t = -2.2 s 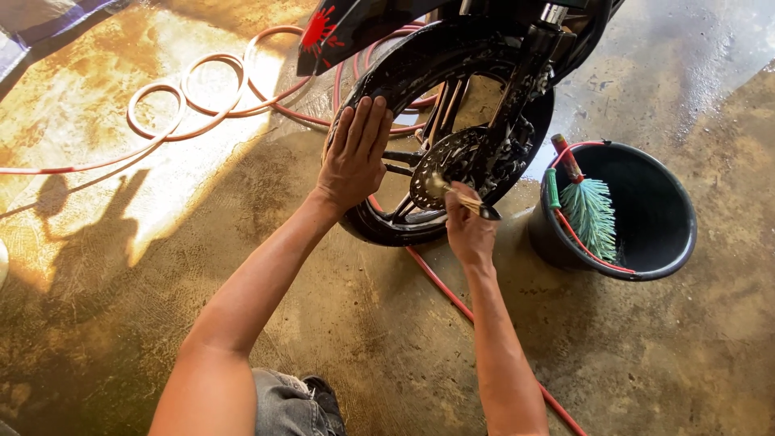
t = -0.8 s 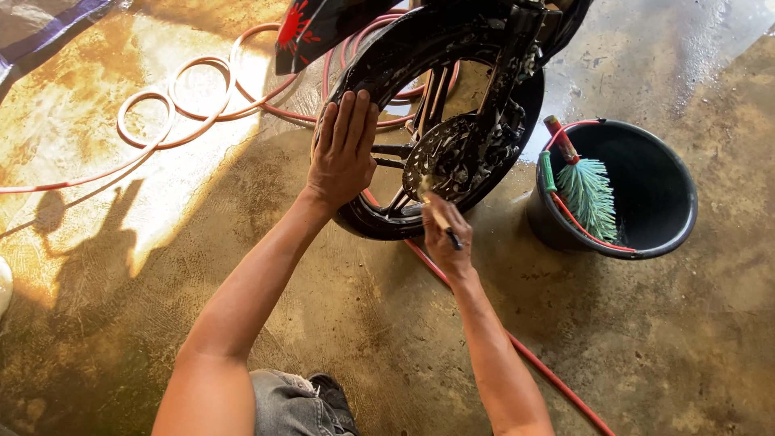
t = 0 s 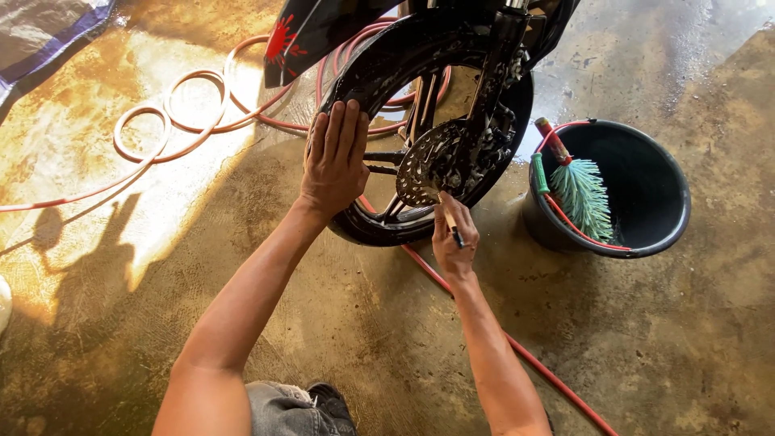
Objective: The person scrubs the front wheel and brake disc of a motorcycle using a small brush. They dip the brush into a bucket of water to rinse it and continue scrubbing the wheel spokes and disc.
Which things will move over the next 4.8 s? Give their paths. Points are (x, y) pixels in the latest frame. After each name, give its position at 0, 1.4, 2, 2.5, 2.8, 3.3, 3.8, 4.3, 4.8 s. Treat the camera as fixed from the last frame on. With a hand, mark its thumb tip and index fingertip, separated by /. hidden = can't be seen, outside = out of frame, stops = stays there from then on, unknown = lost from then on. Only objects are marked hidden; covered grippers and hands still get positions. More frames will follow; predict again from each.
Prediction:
small wooden-handled paintbrush: (447, 214) (438, 220) (466, 173) (459, 169) (469, 168) (473, 172) (459, 179) (449, 193) (447, 208)
right hand: (436, 206)/(440, 193) (418, 211)/(420, 198) (457, 167)/(462, 151) (440, 160)/(439, 148) (454, 158)/(452, 144) (459, 165)/(459, 148) (443, 168)/(441, 153) (431, 183)/(427, 166) (437, 200)/(437, 189)

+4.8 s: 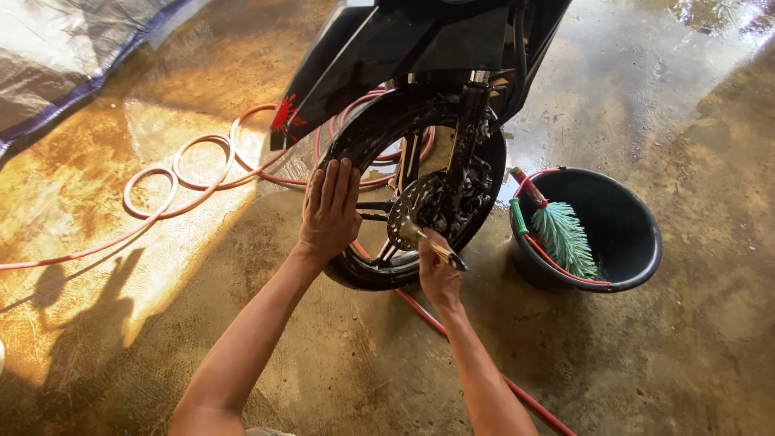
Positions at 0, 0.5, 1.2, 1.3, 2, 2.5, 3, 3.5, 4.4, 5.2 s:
small wooden-handled paintbrush: (435, 247) (423, 265) (417, 274) (426, 265) (419, 258) (416, 258) (429, 259) (425, 257) (433, 250) (430, 241)
left hand: (352, 202)/(357, 167) (350, 199)/(355, 166) (351, 200)/(356, 166) (350, 200)/(354, 166) (346, 215)/(345, 183) (345, 221)/(340, 190) (344, 220)/(344, 182) (346, 213)/(328, 179) (364, 245)/(313, 240) (355, 192)/(330, 133)
right hand: (424, 241)/(424, 230) (406, 255)/(404, 241) (409, 264)/(409, 248) (418, 260)/(418, 244) (403, 245)/(404, 226) (399, 246)/(399, 228) (415, 251)/(417, 235) (413, 249)/(415, 235) (418, 242)/(416, 229) (415, 232)/(415, 219)

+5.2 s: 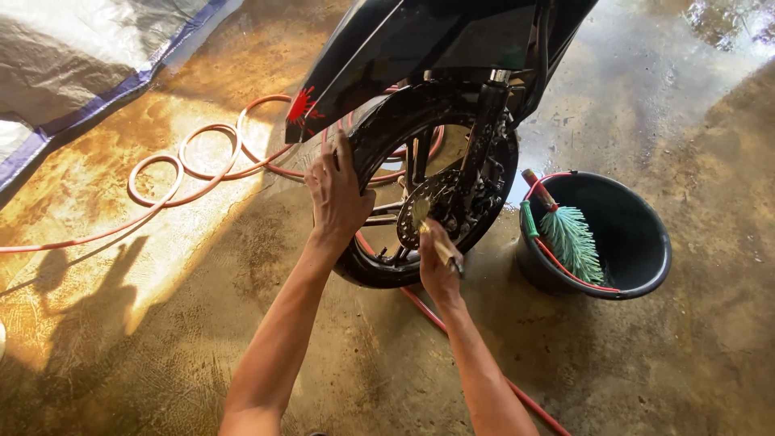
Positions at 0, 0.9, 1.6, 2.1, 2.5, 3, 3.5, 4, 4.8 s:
small wooden-handled paintbrush: (438, 242) (444, 222) (435, 222) stops
left hand: (365, 190)/(342, 130) (367, 175)/(387, 136) stops
right hand: (423, 233)/(424, 219) (436, 219)/(435, 207) (420, 215)/(422, 198) stops

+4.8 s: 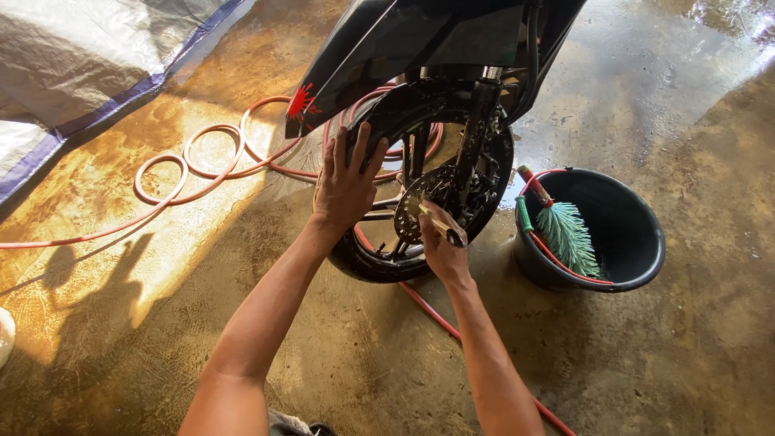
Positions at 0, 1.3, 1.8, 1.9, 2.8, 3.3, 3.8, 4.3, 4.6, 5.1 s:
small wooden-handled paintbrush: (437, 224) (430, 230) (432, 230) (435, 225) (435, 225) (436, 225) (459, 220) (457, 219) (444, 233) (432, 252)
right hand: (424, 216)/(423, 202) (420, 226)/(420, 217) (423, 227)/(423, 215) (425, 222)/(426, 208) (425, 219)/(423, 206) (425, 223)/(426, 211) (448, 212)/(452, 195) (446, 211)/(452, 192) (436, 227)/(435, 219) (415, 242)/(414, 227)

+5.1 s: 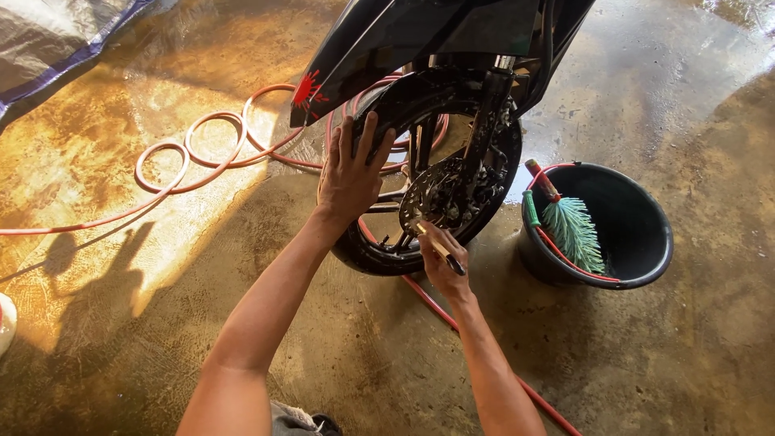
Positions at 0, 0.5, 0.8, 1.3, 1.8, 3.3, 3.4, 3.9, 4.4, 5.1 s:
right hand: (418, 235)/(418, 220) (422, 234)/(419, 220) (425, 229)/(422, 215) (431, 237)/(428, 227) (437, 235)/(441, 223) (418, 238)/(420, 223) (421, 236)/(423, 223) (429, 236)/(430, 224) (433, 234)/(435, 218) (426, 233)/(427, 217)

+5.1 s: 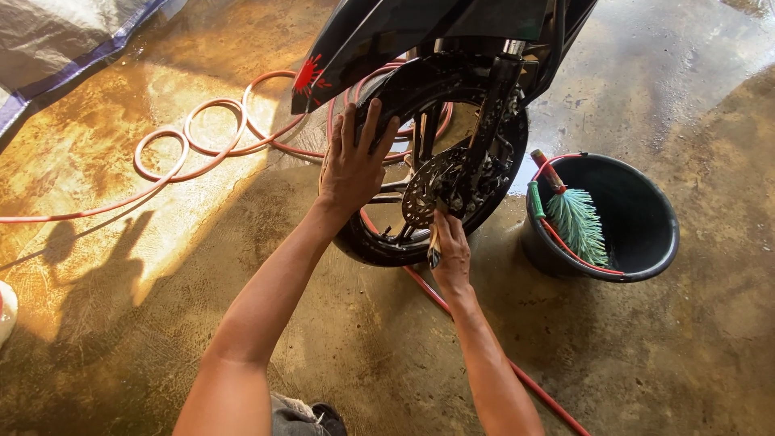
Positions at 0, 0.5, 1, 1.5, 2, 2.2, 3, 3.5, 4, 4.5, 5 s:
small wooden-handled paintbrush: (436, 235) (467, 209) (454, 213) (449, 219) (434, 221) (462, 219) (459, 210) (465, 196) (454, 214) (453, 213) (436, 219)
right hand: (430, 226)/(431, 210) (455, 203)/(461, 184) (444, 205)/(449, 187) (438, 208)/(444, 191) (429, 218)/(424, 201) (451, 210)/(451, 192) (449, 208)/(446, 190) (457, 185)/(463, 170) (443, 205)/(445, 192) (442, 204)/(441, 190) (431, 212)/(428, 198)

